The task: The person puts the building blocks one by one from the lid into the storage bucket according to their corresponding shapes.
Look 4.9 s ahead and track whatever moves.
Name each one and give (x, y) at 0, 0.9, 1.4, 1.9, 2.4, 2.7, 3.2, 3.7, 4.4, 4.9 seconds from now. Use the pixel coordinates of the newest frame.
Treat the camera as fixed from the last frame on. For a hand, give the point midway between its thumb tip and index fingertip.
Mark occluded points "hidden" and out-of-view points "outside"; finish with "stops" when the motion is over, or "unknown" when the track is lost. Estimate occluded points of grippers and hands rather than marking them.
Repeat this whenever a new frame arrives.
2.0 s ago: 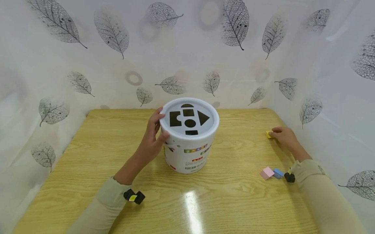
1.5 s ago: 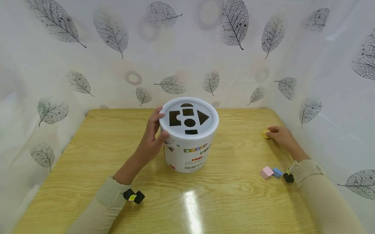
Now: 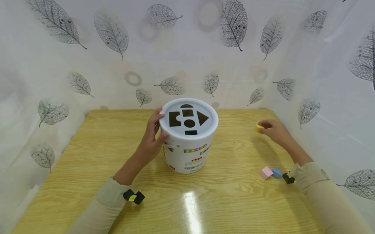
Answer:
yellow semicircle block: (259, 128) (231, 109) (209, 102) (192, 102) (186, 103) (185, 104) hidden hidden hidden hidden
right hand: (258, 127) (229, 107) (208, 100) (191, 100) (185, 101) (183, 102) (189, 99) (212, 105) (242, 131) (257, 151)

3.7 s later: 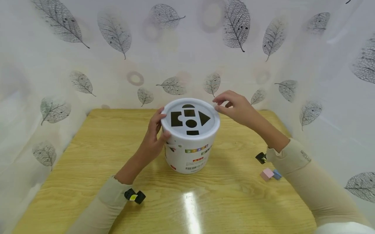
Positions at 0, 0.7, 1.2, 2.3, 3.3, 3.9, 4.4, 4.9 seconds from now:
pink cube block: (267, 174) (267, 174) (267, 174) (267, 173) (264, 171) (255, 158) (242, 144) (236, 129)
right hand: (214, 105) (244, 131) (258, 152) (269, 173) (265, 170) (255, 157) (243, 143) (237, 128)

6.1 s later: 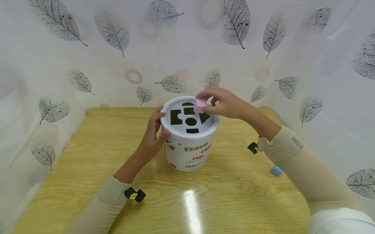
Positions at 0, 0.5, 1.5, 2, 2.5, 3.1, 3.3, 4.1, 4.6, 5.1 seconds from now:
pink cube block: (200, 106) (190, 107) hidden hidden hidden hidden hidden hidden hidden hidden
right hand: (199, 104) (189, 106) (196, 107) (215, 110) (241, 128) (271, 152) (275, 159) (280, 168) (277, 167) (276, 169)

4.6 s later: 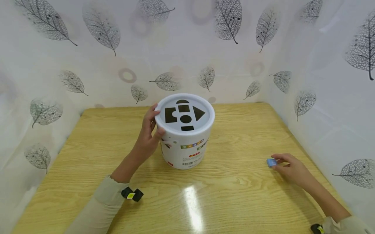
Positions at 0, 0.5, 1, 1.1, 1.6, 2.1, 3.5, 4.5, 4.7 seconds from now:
blue rectangular block: (271, 162) (272, 163) (271, 163) (271, 163) (271, 163) (270, 161) (215, 117) (186, 125) (186, 125)
right hand: (272, 162) (272, 163) (271, 159) (270, 159) (271, 160) (270, 159) (218, 116) (188, 124) (188, 124)

